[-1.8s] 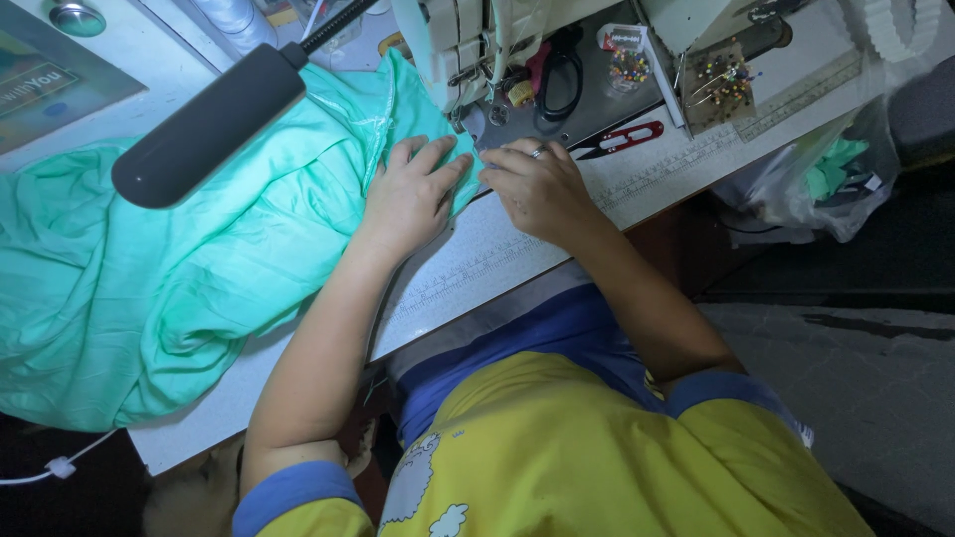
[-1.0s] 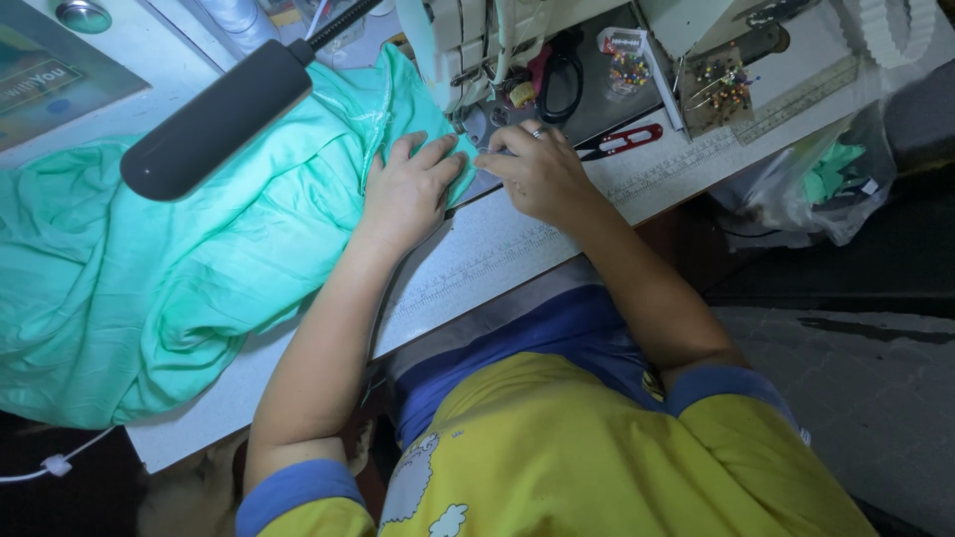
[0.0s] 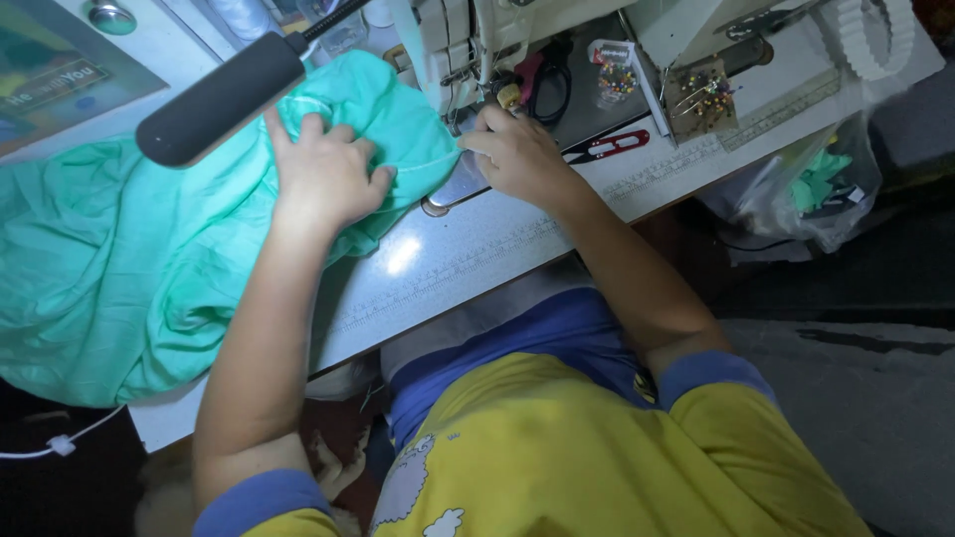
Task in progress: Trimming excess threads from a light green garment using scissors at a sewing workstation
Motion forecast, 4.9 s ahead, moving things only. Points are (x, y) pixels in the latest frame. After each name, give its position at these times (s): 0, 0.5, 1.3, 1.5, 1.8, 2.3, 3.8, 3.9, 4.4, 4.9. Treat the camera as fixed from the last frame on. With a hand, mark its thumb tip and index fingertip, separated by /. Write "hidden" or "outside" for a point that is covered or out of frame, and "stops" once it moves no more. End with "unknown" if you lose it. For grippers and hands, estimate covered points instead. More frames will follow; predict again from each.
light green garment: (201, 231) (191, 244) (210, 251) (218, 249) (225, 251) (231, 247) (227, 239) stops
left hand: (382, 175)/(368, 158) (362, 217)/(364, 183) (440, 259)/(436, 256) (448, 266)/(443, 268) (463, 280)/(457, 280) (458, 224)/(449, 219) (470, 196)/(463, 145) (471, 194)/(463, 144) (459, 199)/(464, 165) (438, 182)/(449, 157)
right hand: (484, 154)/(462, 149) (450, 181)/(444, 175) (467, 212)/(459, 207) (474, 219)/(463, 215) (482, 246)/(478, 248) (495, 251)/(486, 252) (489, 240)/(487, 241) (491, 236)/(489, 238) (494, 213)/(492, 220) (479, 185)/(477, 189)

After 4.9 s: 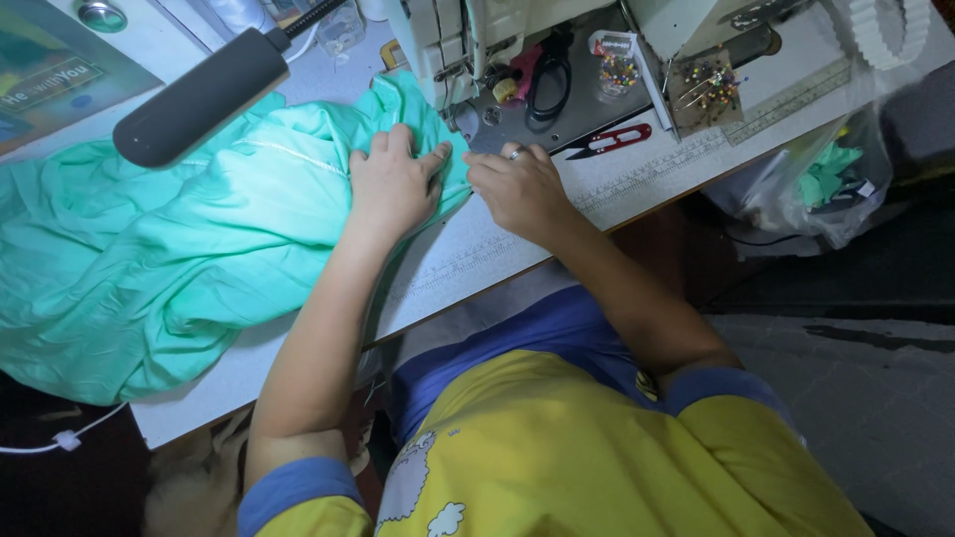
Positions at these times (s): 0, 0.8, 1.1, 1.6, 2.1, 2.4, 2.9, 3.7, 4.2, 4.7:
light green garment: (219, 239) (197, 233) (188, 248) (203, 254) (203, 249) (199, 242) (219, 234) (195, 242) (210, 240) (214, 239)
left hand: (436, 178)/(447, 153) (360, 183)/(339, 156) (403, 234)/(408, 216) (460, 271)/(453, 264) (333, 263)/(357, 173) (310, 152)/(325, 150) (456, 177)/(466, 154) (411, 159)/(406, 158) (446, 198)/(442, 188) (456, 196)/(459, 165)
right hand: (477, 182)/(475, 186) (479, 160)/(469, 163) (468, 178)/(454, 158) (475, 225)/(460, 221) (497, 237)/(493, 240) (486, 235)/(476, 241) (481, 235)/(471, 236) (451, 155)/(442, 147) (470, 184)/(467, 186) (486, 222)/(474, 227)

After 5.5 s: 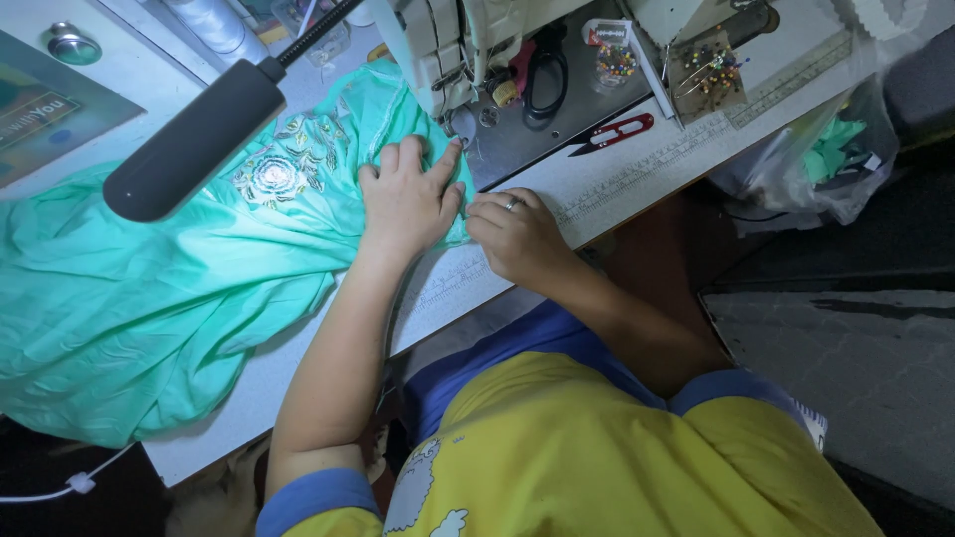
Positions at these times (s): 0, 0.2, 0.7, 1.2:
left hand: (456, 189)/(456, 150) (456, 192)/(457, 155) (445, 189)/(449, 161) (416, 169)/(431, 140)
right hand: (479, 222)/(466, 228) (481, 216)/(471, 223) (479, 191)/(479, 202) (471, 173)/(470, 178)

